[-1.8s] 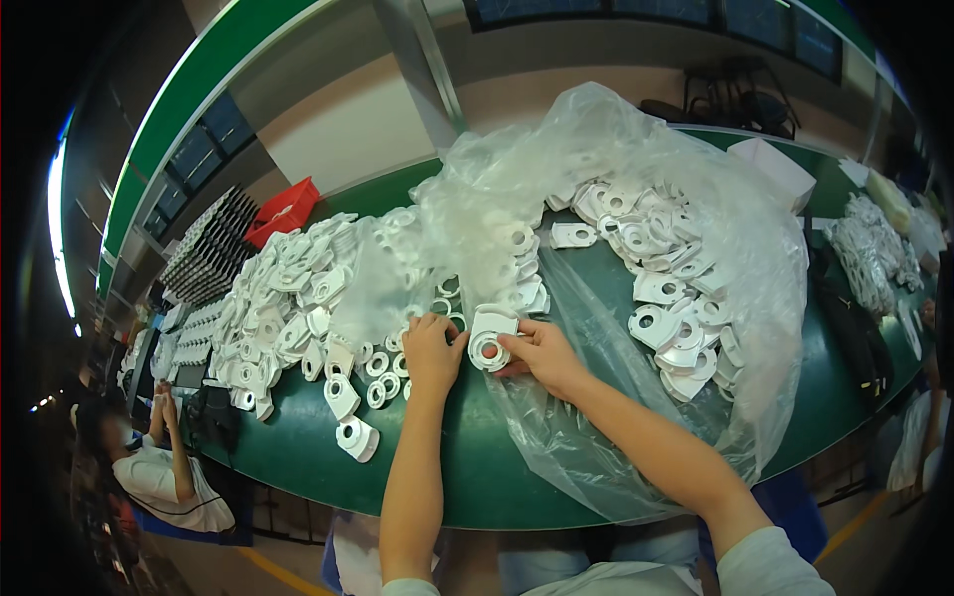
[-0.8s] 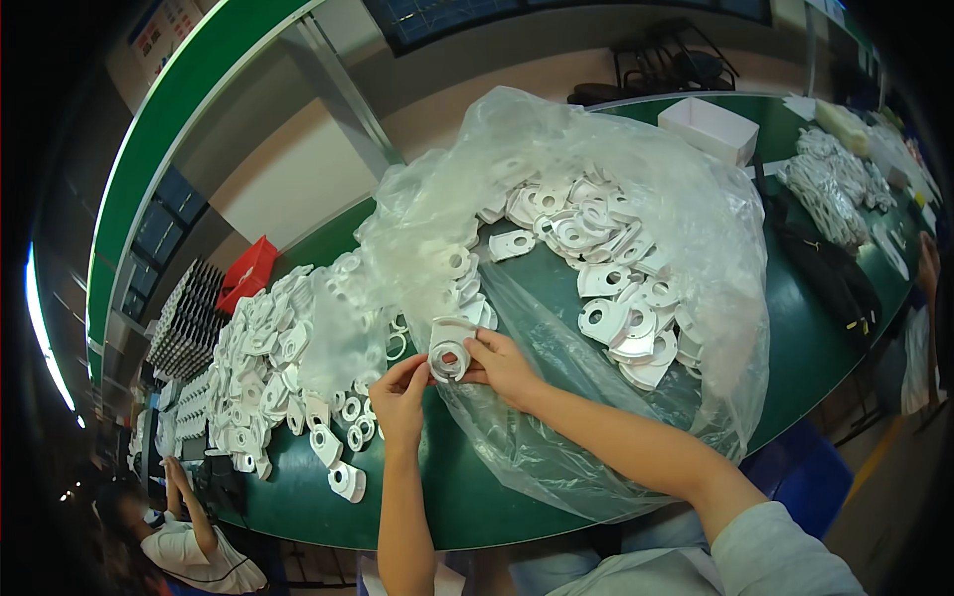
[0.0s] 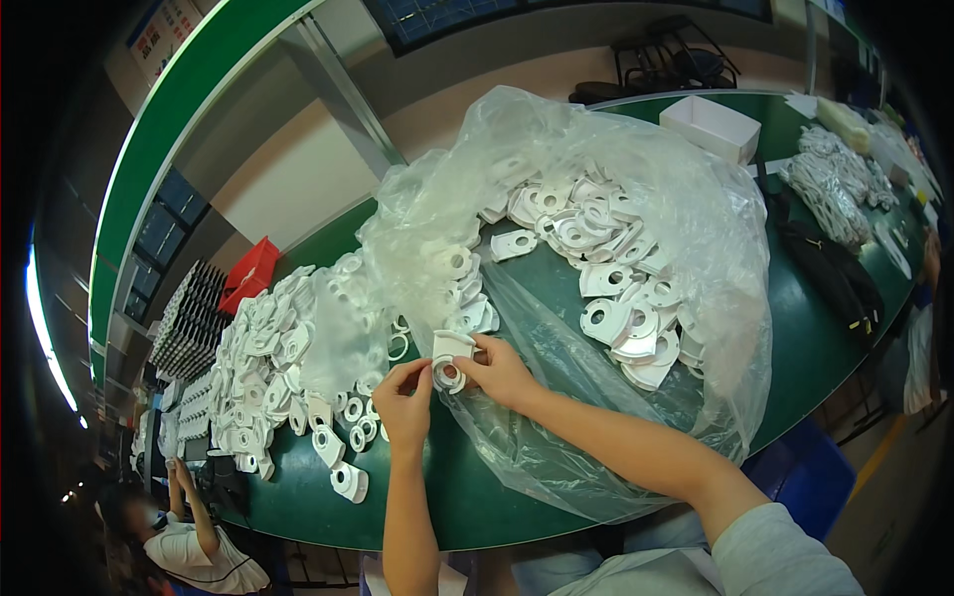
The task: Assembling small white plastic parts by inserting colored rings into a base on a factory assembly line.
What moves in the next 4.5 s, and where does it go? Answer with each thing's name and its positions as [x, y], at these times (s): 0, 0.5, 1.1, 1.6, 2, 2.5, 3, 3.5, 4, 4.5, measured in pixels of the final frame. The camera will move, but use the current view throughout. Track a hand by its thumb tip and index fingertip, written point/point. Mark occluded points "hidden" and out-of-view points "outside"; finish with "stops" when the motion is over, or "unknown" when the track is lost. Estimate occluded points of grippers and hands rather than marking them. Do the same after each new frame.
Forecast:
white plastic base plate: [452, 359] [454, 362] [456, 365] [459, 357] [457, 389] [456, 379] [455, 370] stops
left hand: [426, 369]/[427, 362] [436, 369]/[434, 361] [435, 373]/[435, 366] [452, 371]/[448, 361] [433, 375]/[431, 364] [437, 371]/[435, 353] [430, 368]/[426, 355] [430, 366]/[426, 356] [433, 370]/[427, 358] [424, 365]/[421, 363]
right hand: [456, 359]/[450, 350] [459, 362]/[451, 350] [456, 366]/[453, 348] [459, 355]/[456, 341] [458, 390]/[446, 372] [457, 386]/[445, 366] [459, 374]/[449, 357] [457, 372]/[447, 358] [460, 380]/[450, 358] [463, 372]/[447, 357]

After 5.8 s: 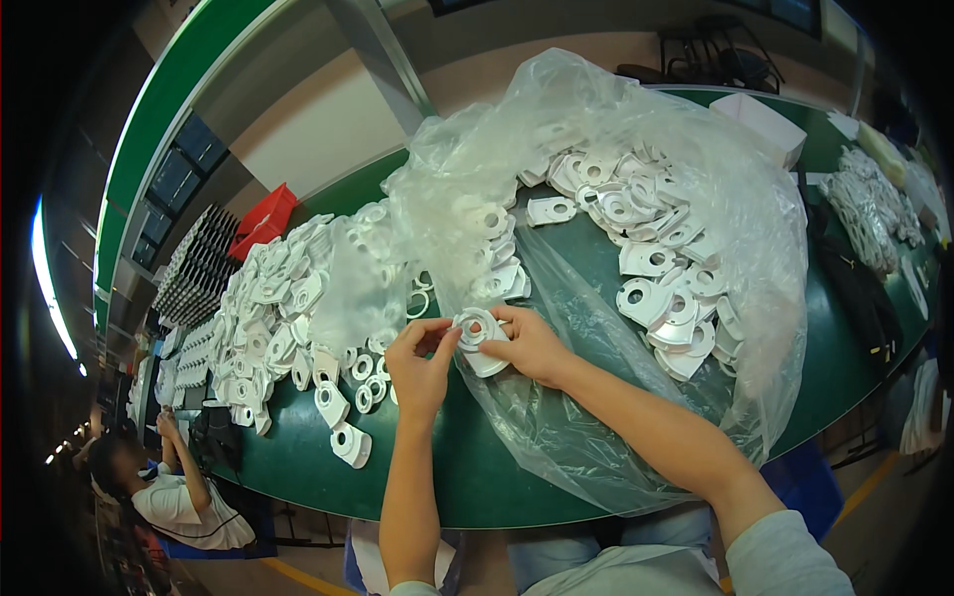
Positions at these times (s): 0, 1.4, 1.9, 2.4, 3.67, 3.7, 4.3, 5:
left hand: [453, 331]/[447, 324] [448, 331]/[440, 337] [455, 337]/[444, 339] [456, 332]/[457, 327] [470, 344]/[469, 317] [466, 342]/[466, 317] [254, 343]/[248, 341] [547, 409]/[546, 368]
right hand: [482, 348]/[472, 328] [479, 351]/[463, 328] [481, 351]/[467, 326] [485, 343]/[473, 322] [489, 315]/[476, 326] [487, 317]/[475, 328] [477, 339]/[467, 341] [600, 146]/[585, 162]

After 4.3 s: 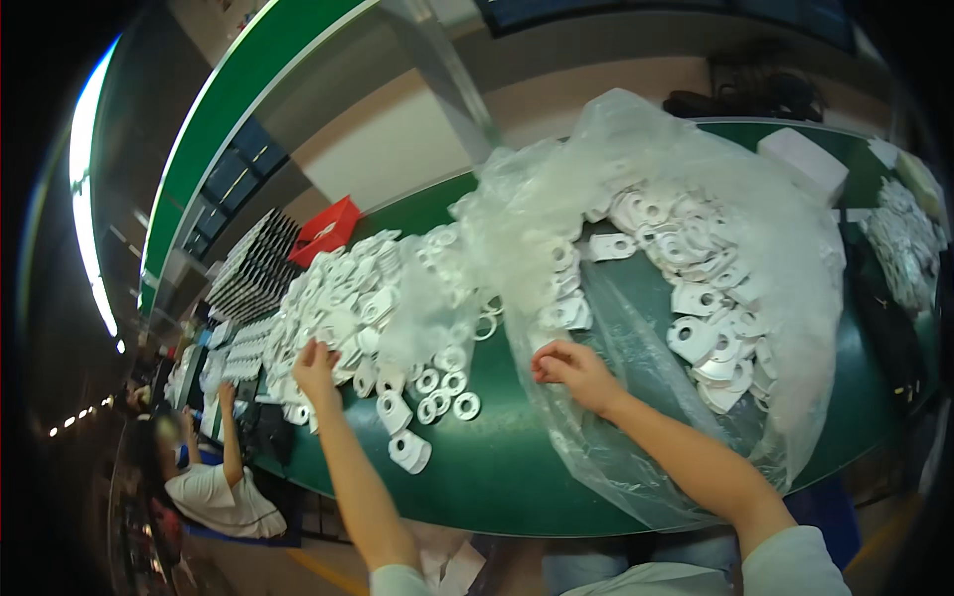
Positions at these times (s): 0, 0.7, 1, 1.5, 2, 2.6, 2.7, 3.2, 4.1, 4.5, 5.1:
white plastic base plate: [611, 246] [611, 246] [608, 243] [612, 252] [566, 358] [566, 364] [568, 365] [585, 364] [577, 355] [584, 349] [577, 346]
wide white plastic ring: [467, 405] [467, 405] [468, 401] [469, 395] [495, 370] [563, 348] [564, 349] [576, 361] [571, 344] [578, 338] [573, 335]
left hand: [329, 341]/[322, 338] [604, 427]/[607, 390] [507, 375]/[503, 364] [475, 400]/[466, 383] [477, 361]/[483, 351] [549, 345]/[548, 331] [552, 346]/[550, 332] [565, 366]/[562, 345] [559, 354]/[555, 352] [448, 389]/[447, 381] [492, 334]/[487, 327]
right hand: [547, 358]/[538, 359] [668, 194]/[655, 207] [616, 248]/[615, 232] [630, 257]/[629, 255] [584, 349]/[576, 351] [572, 364]/[567, 326] [571, 364]/[565, 328] [575, 345]/[566, 351] [571, 352]/[564, 352] [579, 338]/[569, 342] [577, 336]/[567, 338]

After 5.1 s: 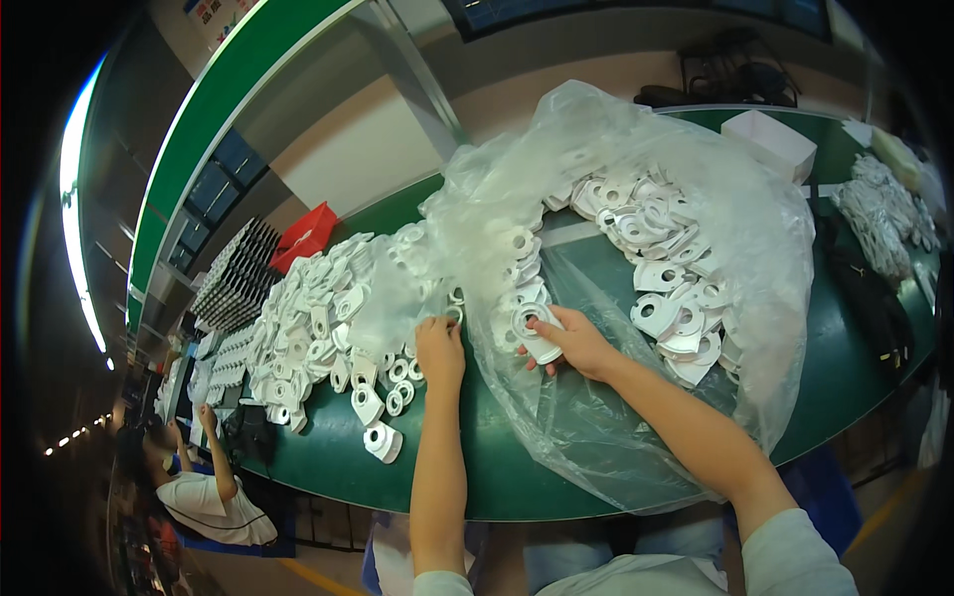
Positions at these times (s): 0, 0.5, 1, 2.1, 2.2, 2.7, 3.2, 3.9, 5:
white plastic base plate: [538, 332] [538, 330] [539, 331] [535, 348] [535, 349] [537, 336] [537, 336] [540, 339] [541, 361]
wide white plastic ring: [531, 320] [530, 320] [531, 320] [524, 341] [524, 340] [530, 326] [529, 325] [532, 328] [532, 354]
thin white plastic ring: [452, 314] [478, 332] [495, 333] [523, 339] [524, 339] [531, 325] [530, 323] [533, 327] [535, 352]
left hand: [456, 328]/[451, 320] [455, 314]/[459, 314] [482, 330]/[480, 315] [515, 332]/[513, 319] [515, 331]/[514, 319] [497, 320]/[499, 312] [507, 326]/[511, 320] [512, 331]/[515, 323] [513, 341]/[517, 335]
right hand: [536, 322]/[527, 325] [536, 321]/[526, 323] [536, 320]/[527, 323] [529, 337]/[516, 336] [527, 345]/[515, 336] [538, 339]/[522, 324] [532, 341]/[520, 321] [535, 324]/[522, 330] [532, 329]/[527, 355]

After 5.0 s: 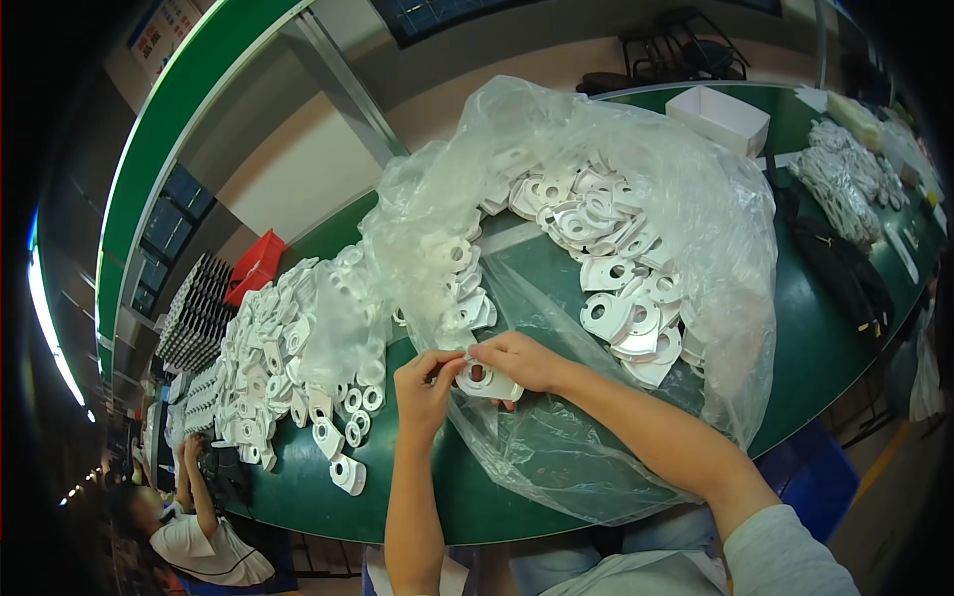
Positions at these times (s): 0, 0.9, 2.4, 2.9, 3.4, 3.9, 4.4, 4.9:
white plastic base plate: [487, 380] [468, 356] [496, 372] [470, 342] [472, 346] [486, 346] [486, 351] hidden
wide white plastic ring: [477, 374] [462, 356] [488, 368] [467, 343] [469, 346] [475, 334] [476, 340] hidden
thin white plastic ring: [477, 374] [462, 356] [488, 368] [467, 343] [469, 346] [475, 334] [476, 340] hidden
left hand: [456, 363]/[459, 356] [451, 359]/[453, 349] [472, 363]/[473, 354] [455, 359]/[452, 347] [462, 360]/[459, 351] [469, 352]/[464, 331] [480, 357]/[479, 335] [313, 377]/[324, 379]
right hand: [472, 349]/[472, 375] [475, 361]/[472, 355] [489, 334]/[499, 348] [484, 356]/[473, 343] [481, 362]/[474, 346] [491, 332]/[484, 326] [491, 352]/[480, 332] [496, 350]/[483, 329]

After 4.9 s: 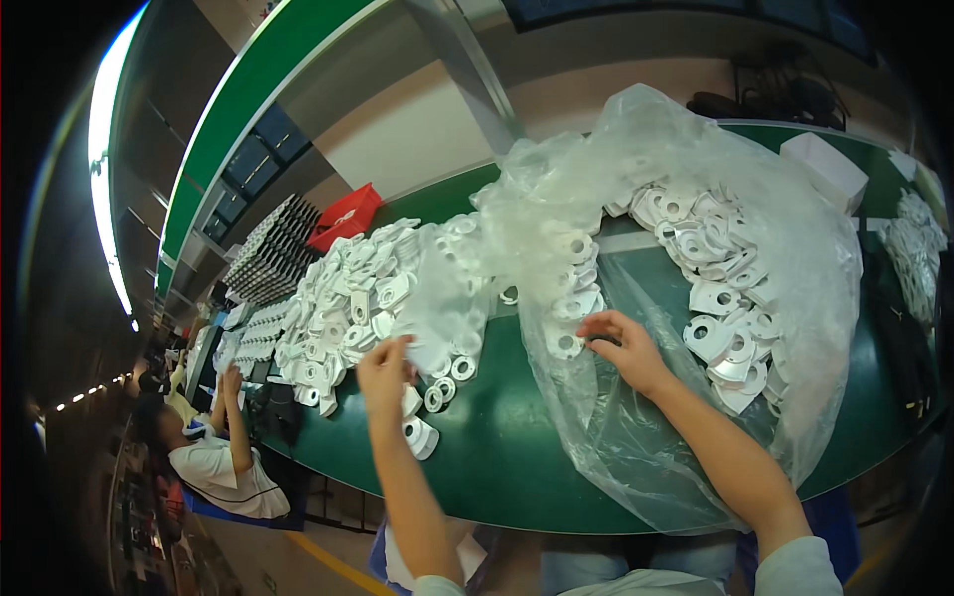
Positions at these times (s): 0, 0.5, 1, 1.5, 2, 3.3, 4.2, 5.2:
white plastic base plate: hidden hidden hidden [705, 214] [571, 362] [592, 364] [590, 369] [585, 366]
wide white plastic ring: [464, 367] [464, 367] [464, 367] [463, 366] [462, 366] [585, 352] stops
bunch of thin white rings: hidden hidden hidden hidden hidden hidden [487, 323] [482, 351]
left hand: [400, 335]/[410, 339] [581, 355]/[585, 330] [632, 380]/[634, 358] [483, 319]/[485, 315] [464, 375]/[459, 368] [494, 321]/[494, 313] [495, 338]/[487, 330] [471, 363]/[469, 349]
right hand: [594, 345]/[585, 323] [615, 325]/[603, 313] [715, 210]/[717, 205] [696, 224]/[711, 223] [581, 367]/[572, 333] [593, 350]/[589, 361] stops

